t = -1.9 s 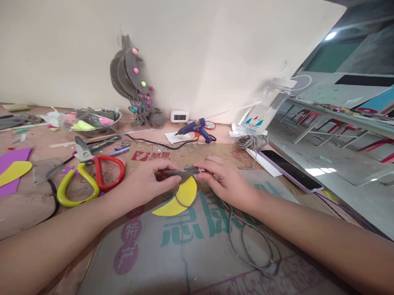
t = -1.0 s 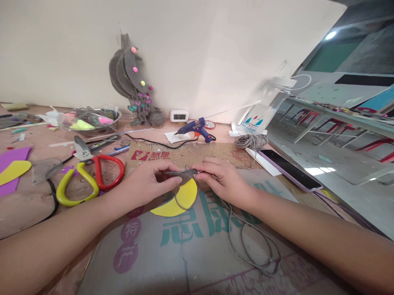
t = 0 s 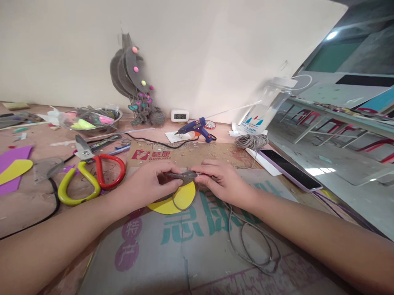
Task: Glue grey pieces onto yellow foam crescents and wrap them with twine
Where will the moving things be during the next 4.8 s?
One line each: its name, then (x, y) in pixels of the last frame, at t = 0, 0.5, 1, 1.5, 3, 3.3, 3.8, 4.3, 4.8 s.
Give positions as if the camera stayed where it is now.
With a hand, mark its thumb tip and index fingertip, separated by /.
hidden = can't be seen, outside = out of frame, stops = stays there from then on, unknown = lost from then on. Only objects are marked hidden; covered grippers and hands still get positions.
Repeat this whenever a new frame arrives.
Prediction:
yellow and grey foam crescent: (182, 196) (183, 196) (182, 196) (182, 196) (182, 195) (192, 195) (191, 198) stops
small pink thread snips: (204, 174) (204, 174) (204, 174) (205, 174) (204, 155) (208, 169) (207, 162) (199, 167) (196, 174)
left hand: (182, 181)/(183, 179) (182, 182)/(184, 180) (182, 181)/(182, 180) (181, 182)/(184, 181) (177, 170)/(180, 172) (181, 171)/(181, 173) (181, 173)/(176, 178) stops
right hand: (197, 178)/(189, 172) (197, 178)/(189, 172) (197, 177)/(189, 171) (198, 177)/(190, 171) (213, 158)/(201, 151) (195, 174)/(195, 172) (205, 166)/(192, 158) (203, 173)/(195, 162) (198, 180)/(194, 170)

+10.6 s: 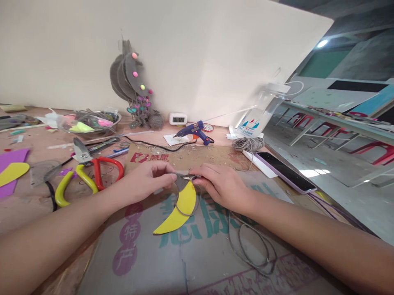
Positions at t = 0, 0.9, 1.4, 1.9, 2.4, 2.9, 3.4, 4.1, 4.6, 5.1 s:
yellow and grey foam crescent: (185, 202) (185, 200) (186, 197) (188, 195) (187, 194) (187, 194) (185, 198) (188, 199) stops
small pink thread snips: (194, 177) (204, 173) (206, 176) (206, 175) (206, 175) (206, 176) (208, 173) (207, 178) stops
left hand: (179, 176)/(175, 182) (180, 175)/(176, 180) (181, 173)/(174, 183) (182, 173)/(176, 181) (181, 169)/(173, 183) (179, 173)/(175, 181) (180, 175)/(174, 184) (180, 178)/(181, 171) stops
right hand: (196, 181)/(191, 175) (196, 181)/(195, 170) (193, 178)/(196, 185) (194, 177)/(197, 184) (195, 177)/(197, 183) (196, 178)/(198, 183) (196, 177)/(194, 174) (193, 180)/(193, 184) stops

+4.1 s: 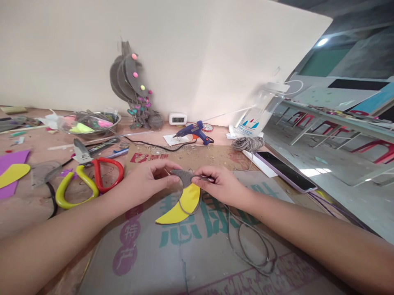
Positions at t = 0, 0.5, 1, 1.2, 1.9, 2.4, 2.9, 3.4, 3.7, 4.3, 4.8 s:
yellow and grey foam crescent: (188, 199) (189, 201) (189, 201) (188, 202) (180, 196) (175, 195) (177, 193) (176, 192) (176, 188) stops
small pink thread snips: (206, 178) (207, 177) (207, 178) (206, 177) (208, 161) (202, 154) (198, 152) (204, 159) stops
blue hot glue gun: (193, 130) (193, 130) (193, 130) (193, 130) (193, 130) (193, 130) (193, 130) (193, 130) (193, 130) (221, 134) (218, 179)
left hand: (180, 178)/(180, 171) (176, 175)/(181, 169) (178, 176)/(180, 171) (180, 181)/(180, 184) (178, 173)/(175, 181) (174, 167)/(170, 179) (173, 167)/(168, 180) (171, 165)/(168, 176) (170, 164)/(166, 176) (167, 159)/(163, 173) (168, 163)/(163, 175)
right hand: (192, 180)/(193, 184) (193, 179)/(195, 186) (193, 180)/(195, 185) (193, 179)/(196, 187) (200, 165)/(197, 160) (205, 160)/(199, 148) (205, 160)/(199, 151) (212, 139)/(212, 126) (194, 140)/(196, 134) (212, 145)/(207, 143) (208, 190)/(209, 186)

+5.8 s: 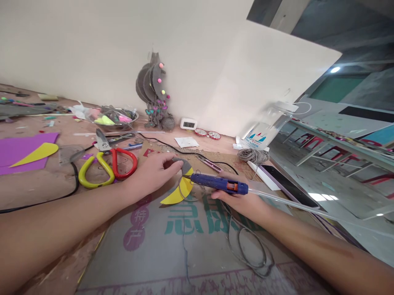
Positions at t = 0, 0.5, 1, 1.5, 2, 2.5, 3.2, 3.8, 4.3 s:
blue hot glue gun: (219, 184) (219, 184) (219, 184) (219, 183) (220, 182) (221, 179) (223, 177) (223, 175) (230, 166)
right hand: (211, 193)/(217, 190) (211, 194)/(216, 188) (210, 193)/(216, 190) (211, 193)/(213, 186) (212, 190)/(213, 184) (213, 187)/(213, 180) (214, 184)/(215, 182) (215, 182)/(216, 179) (224, 170)/(222, 181)

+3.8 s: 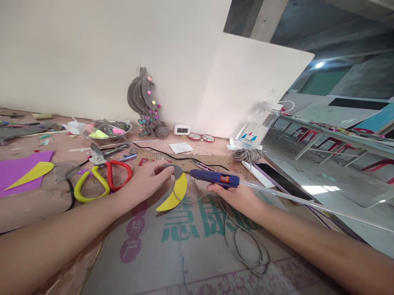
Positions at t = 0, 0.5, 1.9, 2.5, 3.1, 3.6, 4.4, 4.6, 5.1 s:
yellow and grey foam crescent: (178, 191) (179, 190) (177, 175) (179, 190) (178, 197) (178, 200) (179, 198) (180, 196) (179, 203)
blue hot glue gun: (215, 178) (221, 168) (197, 141) stops
left hand: (173, 168)/(167, 178) (173, 167)/(167, 179) (167, 158)/(166, 168) (173, 168)/(171, 177) (176, 171)/(171, 182) (178, 174)/(171, 187) (177, 171)/(169, 182) (178, 171)/(170, 182) (181, 175)/(171, 186)
right hand: (208, 185)/(209, 182) (214, 173)/(215, 184) (189, 178)/(191, 176) (195, 165)/(190, 169) (197, 170)/(197, 174) (197, 169)/(197, 172) (201, 165)/(196, 163) (203, 168)/(199, 165) (276, 178)/(275, 168)

